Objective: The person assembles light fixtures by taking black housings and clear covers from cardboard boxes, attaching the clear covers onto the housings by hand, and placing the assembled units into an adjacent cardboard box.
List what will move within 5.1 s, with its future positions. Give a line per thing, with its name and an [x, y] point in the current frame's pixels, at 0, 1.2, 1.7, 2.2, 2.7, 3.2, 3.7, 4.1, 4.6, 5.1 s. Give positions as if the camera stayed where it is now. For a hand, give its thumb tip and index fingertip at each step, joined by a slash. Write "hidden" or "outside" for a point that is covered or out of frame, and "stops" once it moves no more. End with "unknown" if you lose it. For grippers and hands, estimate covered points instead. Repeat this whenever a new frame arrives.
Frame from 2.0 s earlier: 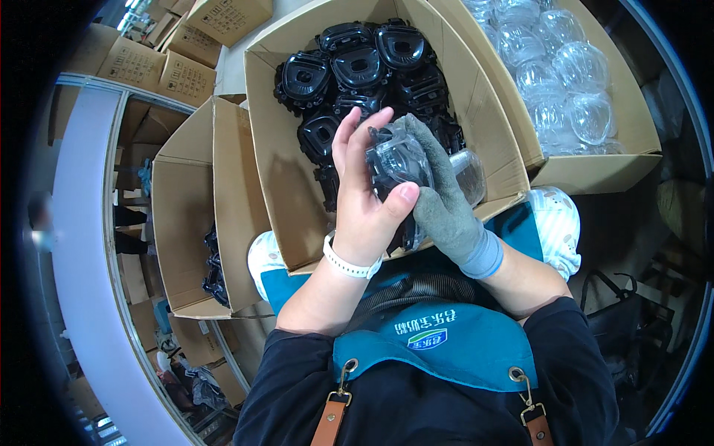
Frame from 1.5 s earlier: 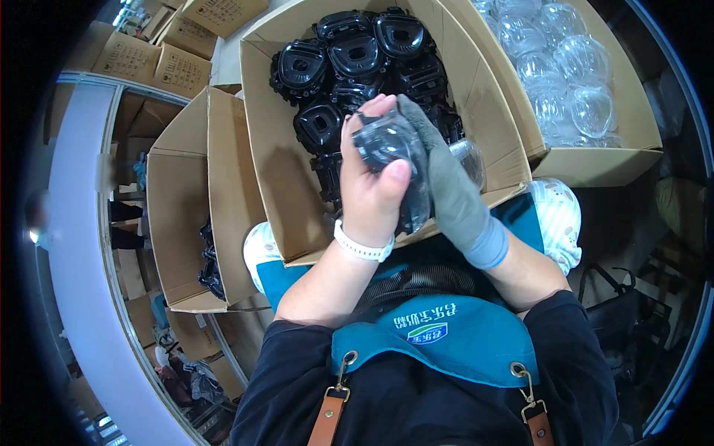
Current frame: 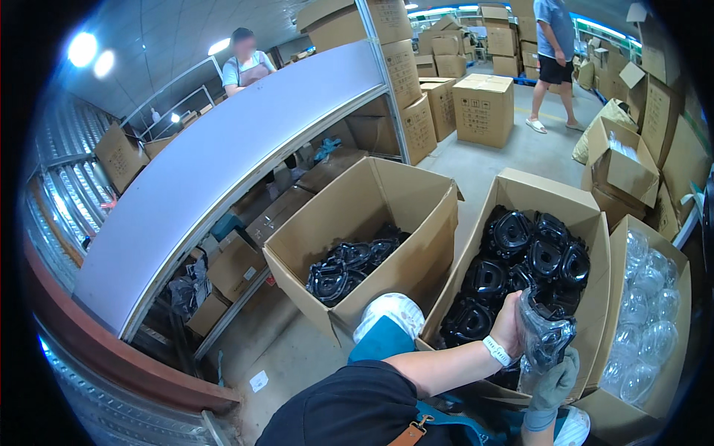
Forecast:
black plastic housing: [542, 332] [506, 321] [422, 280] [368, 251] [419, 253] hidden hidden hidden hidden hidden
clear plastic cover: [549, 334] [501, 332] [415, 292] [367, 249] [418, 251] hidden hidden hidden hidden hidden
clear plastic cover: [537, 376] [537, 376] [535, 382] [539, 360] [559, 360] [595, 400] [589, 386] [536, 360] [518, 361] [512, 357]
black plastic housing: hidden hidden hidden hidden hidden [522, 283] [528, 296] [519, 354] [505, 347] [506, 344]
left hand: [522, 287]/[537, 300] [475, 280]/[488, 297] [431, 265]/[429, 274] [328, 236]/[343, 238] [522, 369]/[533, 357] [535, 281]/[527, 284] [531, 285]/[528, 281] [504, 385]/[531, 340] [501, 377]/[516, 320] [507, 353]/[514, 322]
right hand: [560, 364]/[558, 361] [537, 346]/[569, 315] [522, 380]/[532, 352] [533, 331]/[540, 330] [561, 345]/[582, 333] [624, 404]/[614, 363] [593, 387]/[622, 354] [525, 360]/[542, 339] [518, 362]/[545, 331] [504, 364]/[539, 328]

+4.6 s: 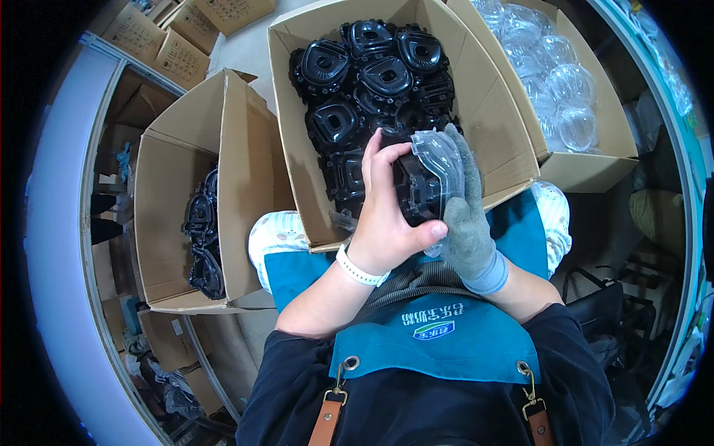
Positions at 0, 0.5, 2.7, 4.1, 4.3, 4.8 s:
clear plastic cover: [442, 184] [427, 184] [377, 195] [384, 197] [283, 208] [202, 202]
black plastic housing: [415, 187] [412, 184] [382, 180] [385, 183] [289, 193] [205, 205]
left hand: [444, 231]/[400, 144] [426, 198]/[399, 147] [308, 152]/[339, 168] [313, 153]/[349, 159] [225, 175]/[262, 164] [185, 189]/[172, 196]
right hand: [454, 201]/[451, 132] [435, 217]/[439, 133] [420, 197]/[426, 188] [385, 238]/[410, 186] [410, 192]/[422, 129] [464, 192]/[459, 173]

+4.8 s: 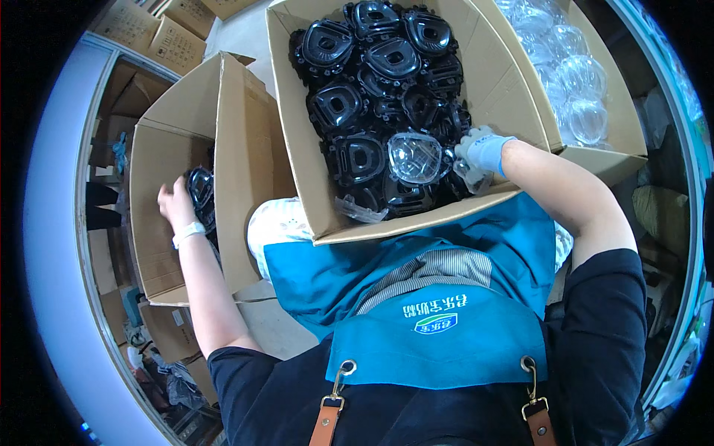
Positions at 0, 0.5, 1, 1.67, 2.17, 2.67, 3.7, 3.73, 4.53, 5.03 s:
clear plastic cover: [469, 169] [460, 128] [556, 87] [524, 89] [528, 89] [488, 129] [480, 123] [480, 122] [443, 123] [459, 149]
black plastic housing: [393, 58] [393, 58] [395, 52] [387, 59] [404, 44] [489, 128] [485, 122] [484, 120] [460, 111] [473, 131]
left hand: [180, 179]/[167, 187] [451, 189]/[445, 155] [408, 53]/[383, 58] [378, 73]/[357, 78] [416, 52]/[406, 56] [484, 126]/[456, 94] [484, 133]/[456, 73] [483, 126]/[451, 74] [370, 93]/[409, 92] [368, 107]/[408, 116]
right hand: [472, 180]/[467, 160] [471, 153]/[467, 103] [590, 90]/[541, 53] [546, 86]/[534, 67] [534, 81]/[541, 64] [506, 141]/[497, 93] [506, 112]/[466, 92] [511, 111]/[470, 92] [495, 146]/[492, 141] [525, 139]/[513, 148]

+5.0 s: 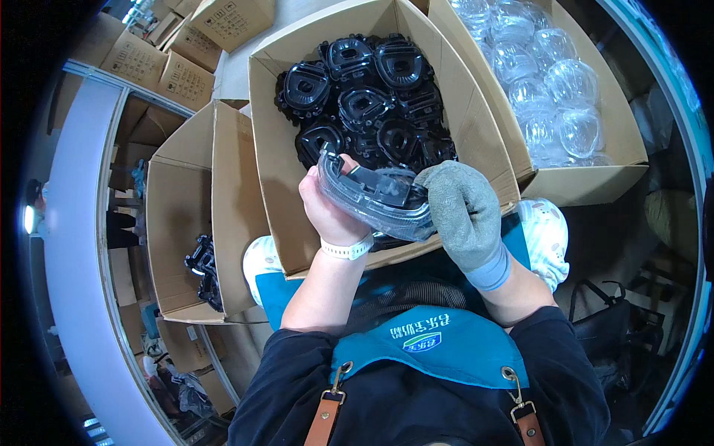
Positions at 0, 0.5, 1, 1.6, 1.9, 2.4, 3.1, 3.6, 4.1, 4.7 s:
clear plastic cover: [374, 203] [375, 204] [343, 216] [200, 254] [178, 213] hidden hidden hidden hidden hidden
black plastic housing: [377, 187] [378, 191] [346, 204] [203, 248] [182, 214] hidden hidden hidden hidden hidden
clear plastic cover: [394, 186] [394, 186] [394, 186] [380, 196] [381, 195] [342, 156] [543, 147] [488, 167] [422, 164] [418, 166]
black plastic housing: hidden hidden hidden hidden hidden [361, 206] [420, 190] [412, 165] [417, 159] [416, 166]
left hand: [307, 167]/[341, 170] [305, 163]/[339, 173] [283, 165]/[316, 181] [185, 238]/[192, 237] [163, 237]/[169, 218] [276, 167]/[289, 158] [430, 199]/[417, 165] [413, 171]/[406, 153] [415, 192]/[389, 132] [420, 200]/[387, 130]
right hand: [428, 188]/[424, 197] [422, 202]/[423, 184] [371, 264]/[383, 209] [399, 223]/[372, 187] [396, 221]/[370, 178] [348, 193]/[343, 133] [605, 163]/[550, 107] [512, 153]/[505, 114] [427, 144]/[428, 111] [419, 151]/[417, 112]

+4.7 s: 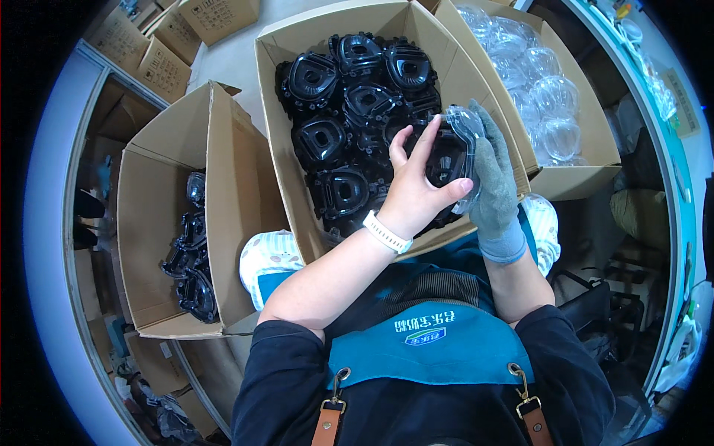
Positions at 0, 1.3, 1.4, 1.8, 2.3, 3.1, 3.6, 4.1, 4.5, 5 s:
clear plastic cover: [465, 156] [457, 159] [449, 157] [456, 133] [383, 157] [399, 169] [375, 160] [184, 212] [180, 260] hidden
black plastic housing: [446, 158] [440, 159] [436, 157] [453, 138] [390, 146] [401, 157] [380, 152] [190, 209] [182, 265] hidden
left hand: [473, 185]/[430, 122] [461, 183]/[424, 120] [452, 175]/[428, 121] [417, 154]/[422, 134] [341, 126]/[369, 117] [345, 129]/[371, 131] [323, 125]/[353, 126] [157, 233]/[161, 218] [152, 267]/[162, 261] unknown
right hand: [484, 141]/[473, 108] [477, 151]/[467, 116] [474, 145]/[450, 126] [461, 146]/[479, 113] [431, 166]/[435, 171] [437, 147]/[430, 150] [390, 186]/[413, 151] [433, 198]/[437, 170] [434, 204]/[434, 184] [438, 192]/[442, 181]

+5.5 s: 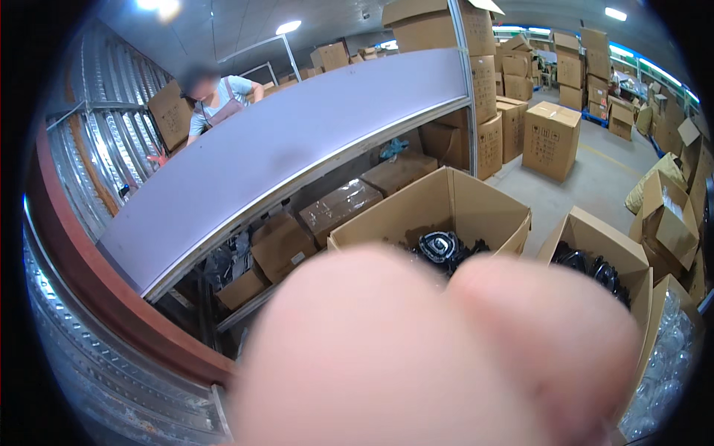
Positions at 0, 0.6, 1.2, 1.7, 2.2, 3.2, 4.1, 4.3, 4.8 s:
left hand: outside outside [303, 422]/outside [507, 378]/[517, 347] unknown
right hand: [558, 402]/[566, 400] [560, 398]/[566, 398] [560, 396]/[566, 396] [544, 427]/[559, 410] [548, 422]/[559, 417] [548, 418]/[562, 409] [545, 412]/[558, 410] [546, 411]/[558, 408] unknown

